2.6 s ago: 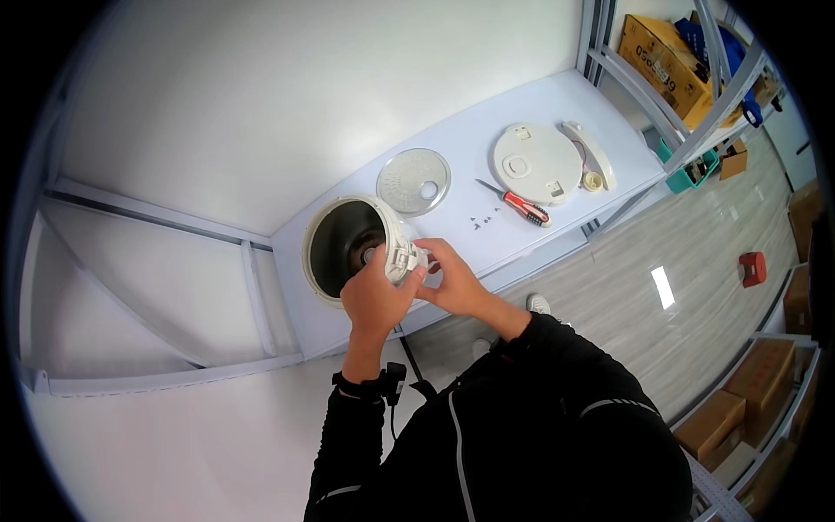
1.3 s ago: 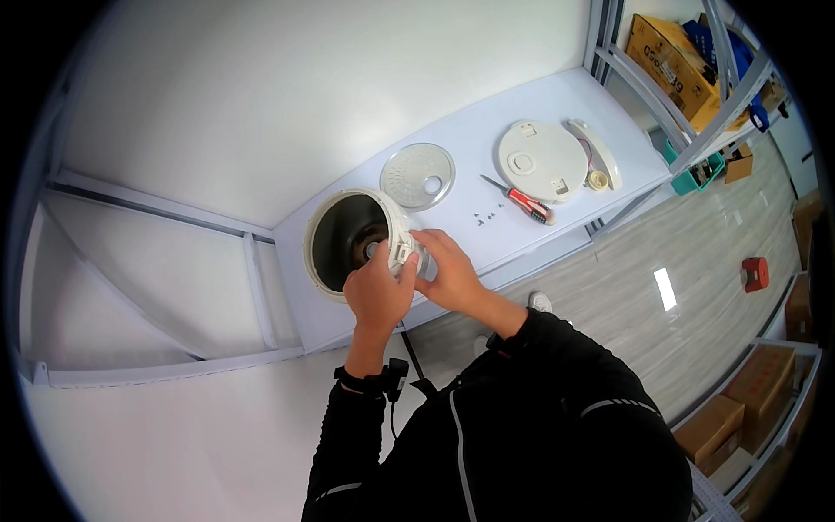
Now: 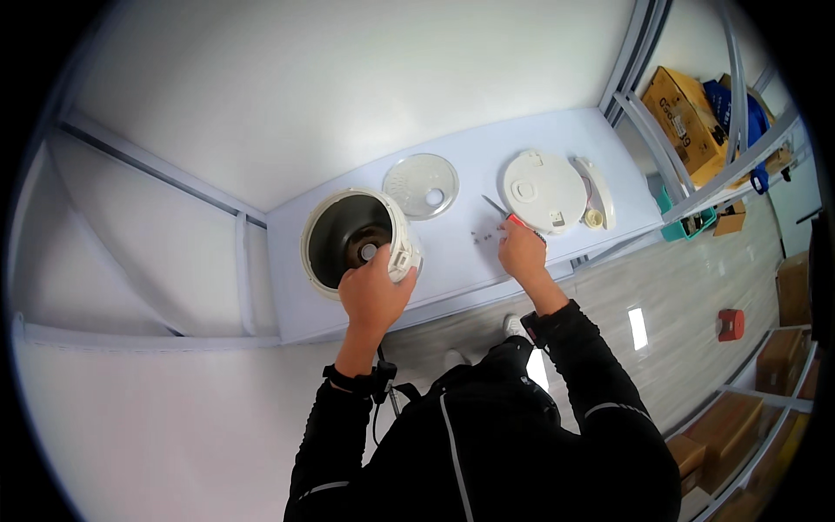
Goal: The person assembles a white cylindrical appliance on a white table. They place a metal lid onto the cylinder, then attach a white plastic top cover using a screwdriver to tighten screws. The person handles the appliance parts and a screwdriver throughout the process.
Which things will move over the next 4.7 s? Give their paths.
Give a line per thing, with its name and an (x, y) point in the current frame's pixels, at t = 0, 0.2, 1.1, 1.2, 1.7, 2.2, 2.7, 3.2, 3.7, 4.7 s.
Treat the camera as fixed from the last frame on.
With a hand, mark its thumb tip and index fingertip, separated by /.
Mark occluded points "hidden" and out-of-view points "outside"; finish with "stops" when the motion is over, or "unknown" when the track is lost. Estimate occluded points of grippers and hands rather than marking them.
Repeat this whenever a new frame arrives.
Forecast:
red-handled screwdriver: (514, 221) (514, 221) (514, 221) (514, 221) (514, 221) (516, 224) (516, 224) (512, 244) (466, 305) (481, 307)
small metal screw: hidden hidden (463, 256) (463, 258) (469, 275) (470, 277) (476, 273) (442, 262) (398, 279) (432, 274)
left hand: (411, 272)/(392, 252) (412, 271)/(393, 251) (450, 275)/(443, 254) (458, 276)/(456, 258) (460, 285)/(463, 276) (465, 280)/(464, 276) (473, 280)/(473, 273) (429, 270)/(434, 261) (383, 284)/(387, 271) (422, 273)/(432, 268)
right hand: (506, 239)/(504, 230) (501, 236)/(501, 226) (467, 258)/(464, 255) (466, 265)/(460, 263) (473, 279)/(470, 267) (523, 243)/(528, 225) (527, 244)/(527, 226) (527, 269)/(524, 246) (494, 322)/(483, 302) (505, 318)/(497, 303)

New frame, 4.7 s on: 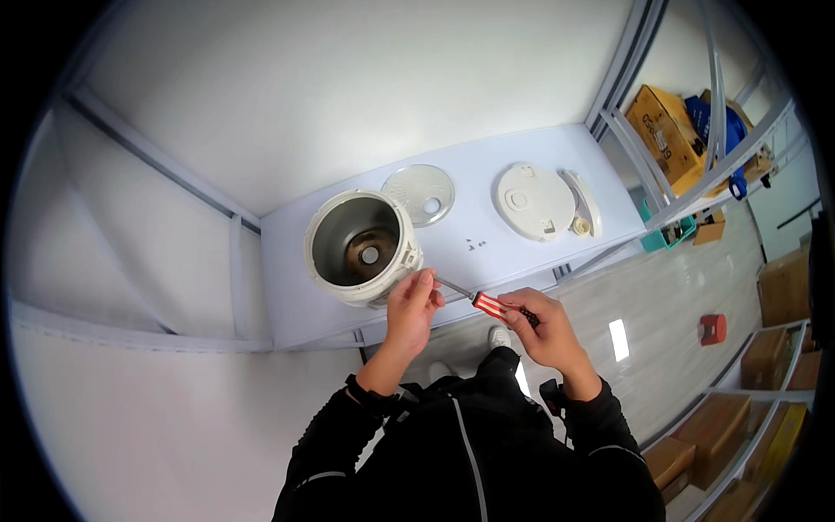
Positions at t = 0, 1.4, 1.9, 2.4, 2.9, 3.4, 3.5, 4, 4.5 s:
red-handled screwdriver: (485, 303) (476, 288) (472, 288) (474, 286) (474, 288) (474, 292) (472, 293) stops
small metal screw: (433, 275) (423, 272) (417, 267) (418, 266) (417, 268) (418, 273) (417, 272) hidden hidden
left hand: (424, 274)/(433, 270) (424, 278)/(430, 269) (423, 288)/(419, 271) (410, 275)/(394, 245) (409, 276)/(394, 248) (410, 280)/(399, 250) (424, 280)/(411, 248) (483, 335)/(487, 310) (487, 326)/(494, 296)
right hand: (508, 313)/(499, 300) (490, 315)/(496, 281) (502, 286)/(495, 288) (500, 297)/(504, 277) (497, 305)/(507, 273) (495, 313)/(508, 276) (496, 313)/(508, 279) (498, 309)/(501, 288) (504, 301)/(497, 295)

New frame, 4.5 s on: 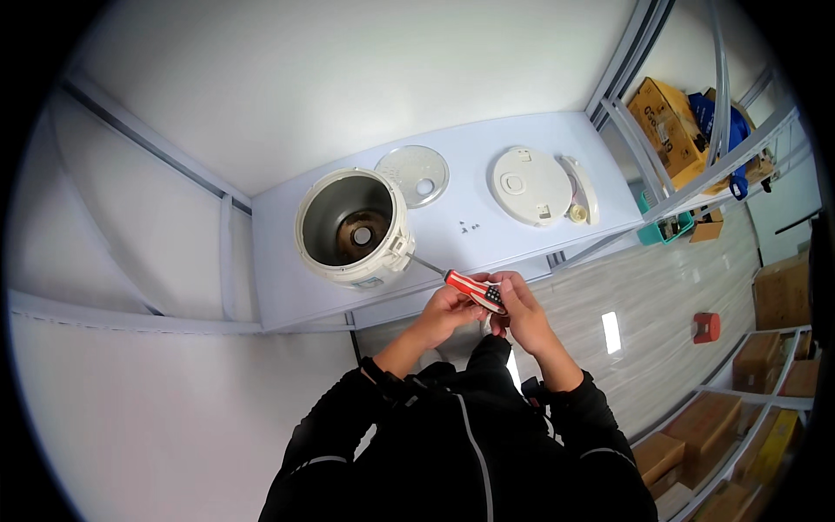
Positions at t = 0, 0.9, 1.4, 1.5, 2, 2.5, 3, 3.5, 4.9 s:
red-handled screwdriver: (461, 282) (424, 299) (402, 300) (396, 300) (354, 295) (344, 287) (330, 294) (324, 293) (352, 286)
left hand: (478, 311)/(486, 281) (473, 300)/(476, 288) (458, 290)/(464, 279) (458, 290)/(462, 280) (463, 290)/(467, 275) (464, 297)/(465, 279) (462, 291)/(461, 283) (459, 289)/(459, 277) (396, 257)/(385, 228)
right hand: (496, 286)/(489, 280) (476, 312)/(484, 284) (474, 306)/(479, 288) (470, 314)/(478, 287) (476, 305)/(479, 292) (476, 300)/(474, 295) (470, 307)/(476, 289) (467, 311)/(473, 290) (465, 300)/(461, 291)

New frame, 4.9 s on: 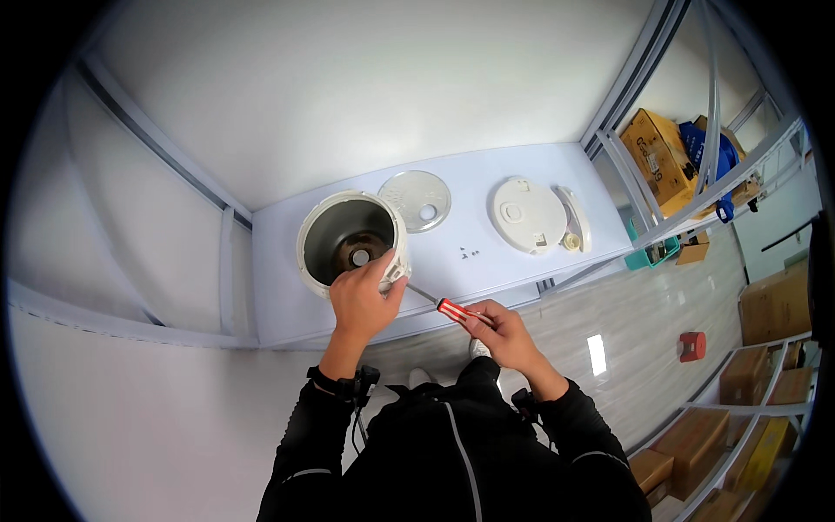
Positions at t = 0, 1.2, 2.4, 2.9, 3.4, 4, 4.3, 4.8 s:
white cylindrical cooker body: (352, 245) (353, 246) (378, 250) stops
round metal lid with a hole: (415, 201) (415, 201) (415, 201) (415, 201) (415, 201) (423, 198) (432, 164) (426, 157)
red-handled screwdriver: (451, 309) (461, 316) (489, 240) (466, 263) stops
left hand: (402, 280)/(394, 252) (397, 286)/(391, 252) (417, 300)/(409, 275) (428, 294)/(413, 275) (431, 284)/(410, 268) (428, 283)/(407, 265) (425, 281)/(404, 260) (374, 254)/(331, 236)
right hand: (468, 323)/(464, 314) (474, 319)/(473, 312) (486, 263)/(498, 247) (476, 242)/(481, 222) (440, 237)/(425, 216) (437, 230)/(435, 219) (440, 207)/(440, 194) (491, 182)/(455, 181)

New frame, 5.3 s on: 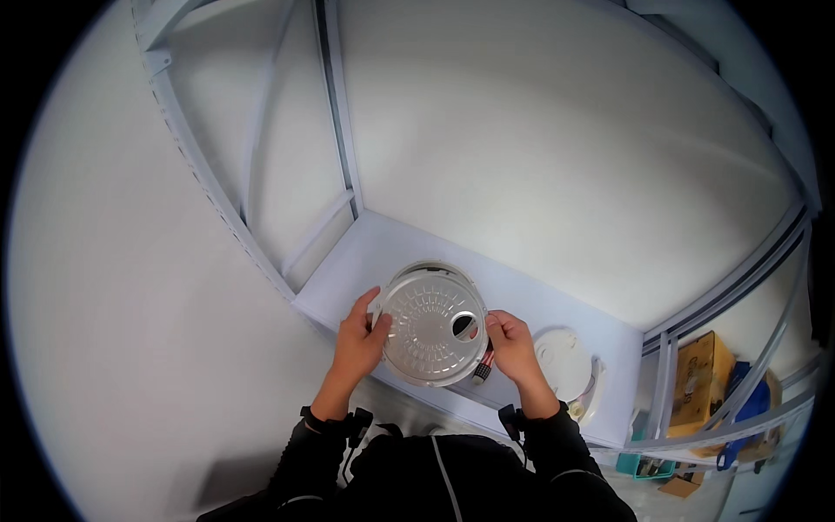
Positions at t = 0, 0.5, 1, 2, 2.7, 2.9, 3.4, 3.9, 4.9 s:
round metal lid with a hole: (431, 326) (427, 335) (426, 309) (434, 301) stops
left hand: (386, 316)/(379, 291) (388, 332)/(379, 307) (394, 306)/(382, 285) (396, 296)/(393, 279) stops
right hand: (488, 317)/(475, 321) (468, 332)/(474, 312) (468, 309)/(472, 285) (482, 307)/(478, 285) (478, 312)/(478, 286) (478, 312)/(478, 288) (476, 310)/(476, 287) (476, 312)/(477, 288) (478, 316)/(480, 293)

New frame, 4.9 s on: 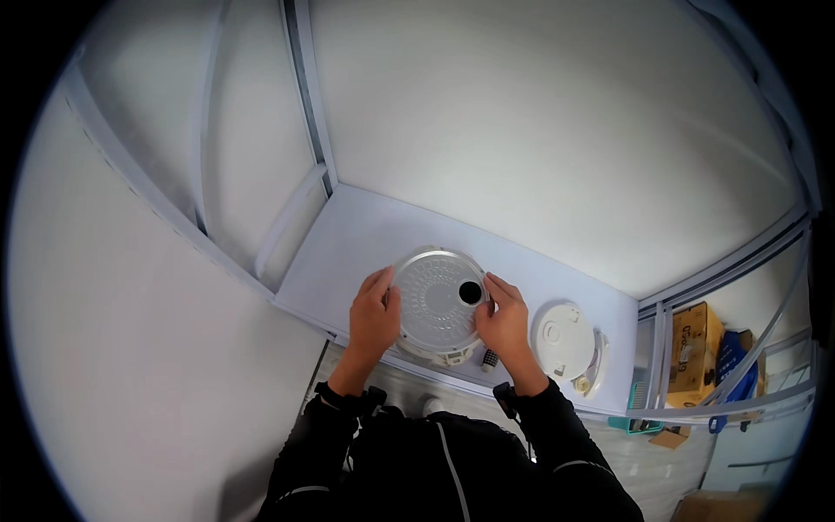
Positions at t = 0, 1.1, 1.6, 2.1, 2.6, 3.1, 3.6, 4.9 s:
red-handled screwdriver: (491, 356) (491, 356) (498, 338) (497, 333) (500, 334) (526, 333) (574, 378) (597, 347)
left hand: (393, 287)/(390, 268) (389, 274)/(388, 259) (449, 319)/(457, 298) (459, 347)/(464, 323) (460, 348)/(465, 325) (481, 336)/(485, 300) (522, 382)/(531, 369) (534, 363)/(517, 337)
right hand: (485, 304)/(486, 278) (508, 326)/(514, 319) (485, 347)/(497, 331) (476, 352)/(494, 327) (485, 347)/(497, 328) (512, 349)/(529, 327) (558, 391)/(571, 380) (581, 358)/(580, 352)

